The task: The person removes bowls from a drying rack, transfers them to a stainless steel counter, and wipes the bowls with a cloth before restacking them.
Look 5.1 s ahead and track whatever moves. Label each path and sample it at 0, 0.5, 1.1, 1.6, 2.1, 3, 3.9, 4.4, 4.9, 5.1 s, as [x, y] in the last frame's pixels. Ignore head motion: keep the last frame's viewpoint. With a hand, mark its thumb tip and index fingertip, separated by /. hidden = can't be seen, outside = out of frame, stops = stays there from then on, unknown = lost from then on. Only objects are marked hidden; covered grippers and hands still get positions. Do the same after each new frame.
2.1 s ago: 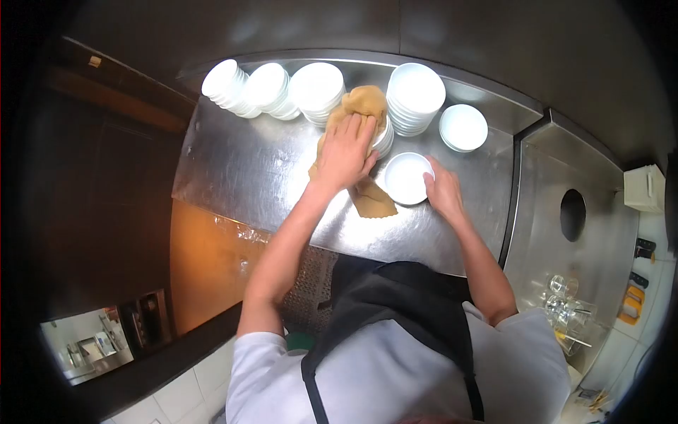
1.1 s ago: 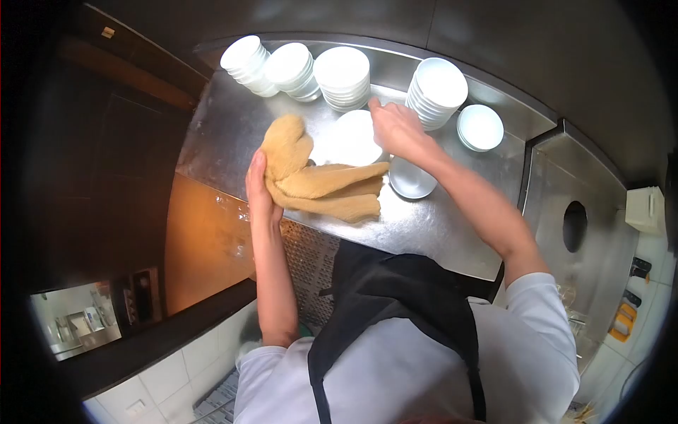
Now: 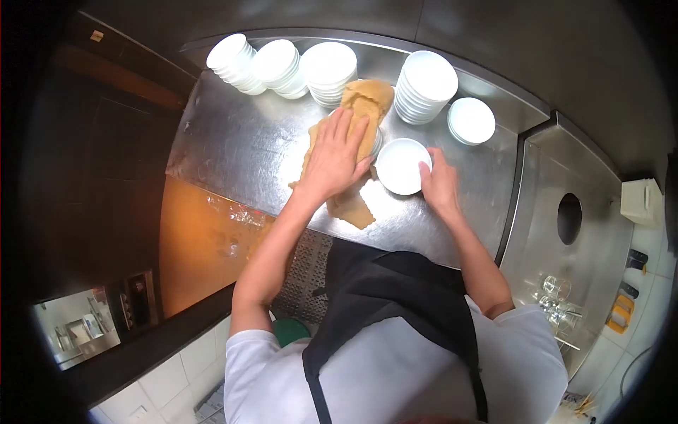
tan cloth: [347, 148] [345, 153] [293, 170] [309, 150] [330, 224] [317, 168] [296, 198] [336, 138] [311, 177] [301, 170]
white bowl: [357, 129] [357, 129] [344, 128] [350, 117] [341, 136] [394, 141] [394, 141] hidden hidden hidden
white bowl: hidden hidden hidden hidden hidden [337, 130] [309, 157] [400, 141] [381, 123] [372, 118]
left hand: [368, 157]/[363, 116] [339, 127]/[331, 110] [262, 168]/[273, 155] [303, 139]/[292, 124] [304, 151]/[325, 144] [340, 157]/[338, 128] [267, 141]/[297, 130] [347, 158]/[358, 117] [333, 178]/[338, 152] [311, 154]/[317, 139]
right hand: [423, 162]/[427, 153] [416, 136]/[426, 132] [368, 120]/[372, 111] [376, 113]/[374, 98] [362, 138]/[367, 127] [424, 126]/[435, 127] [328, 159]/[331, 149] [424, 149]/[432, 137] [408, 125]/[415, 121] [375, 132]/[382, 132]

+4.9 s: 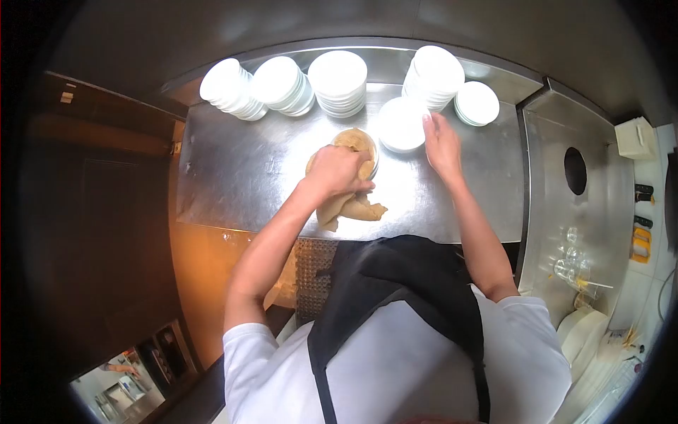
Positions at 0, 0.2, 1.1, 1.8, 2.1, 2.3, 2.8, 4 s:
tan cloth: [346, 191] [340, 186] [333, 229] [350, 188] [339, 197] [291, 206] [315, 188] [331, 175]
white bowl: [355, 153] [355, 153] [344, 177] [398, 117] [398, 117] [398, 117] [398, 117] hidden
white bowl: hidden hidden hidden hidden [355, 161] [355, 161] [341, 171] [477, 100]
left hand: [369, 186]/[367, 160] [350, 168]/[347, 151] [310, 160]/[336, 150] [371, 181]/[359, 150] [359, 173]/[342, 171] [301, 176]/[297, 173] [341, 206]/[306, 182] [363, 186]/[355, 153]
right hand: [430, 120]/[432, 115] [404, 134]/[409, 132] [363, 171]/[364, 154] [427, 114]/[433, 109] [385, 162]/[391, 159] [361, 164]/[379, 156] [357, 178]/[354, 161] [493, 110]/[499, 100]

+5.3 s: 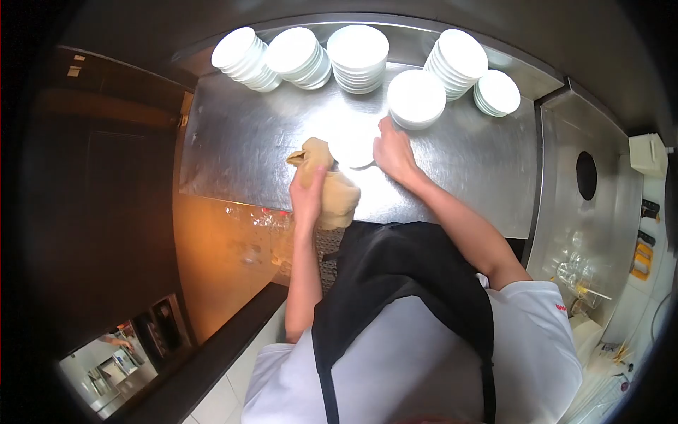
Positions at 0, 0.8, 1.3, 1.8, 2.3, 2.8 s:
tan cloth: [326, 185] [314, 164] [361, 214] [348, 164] [345, 172] [302, 167]
white bowl: [354, 142] [356, 142] [352, 137] [414, 93] stops
white bowl: hidden [361, 170] hidden hidden hidden [367, 150]
left hand: [320, 165]/[316, 160] [322, 154]/[299, 137] [316, 151]/[336, 139] [380, 181]/[376, 144] [388, 173]/[372, 150] [298, 167]/[292, 150]
right hand: [378, 139]/[384, 131] [381, 139]/[383, 123] [376, 127]/[379, 106] [438, 89]/[442, 72] [437, 113]/[445, 106] [385, 155]/[386, 144]

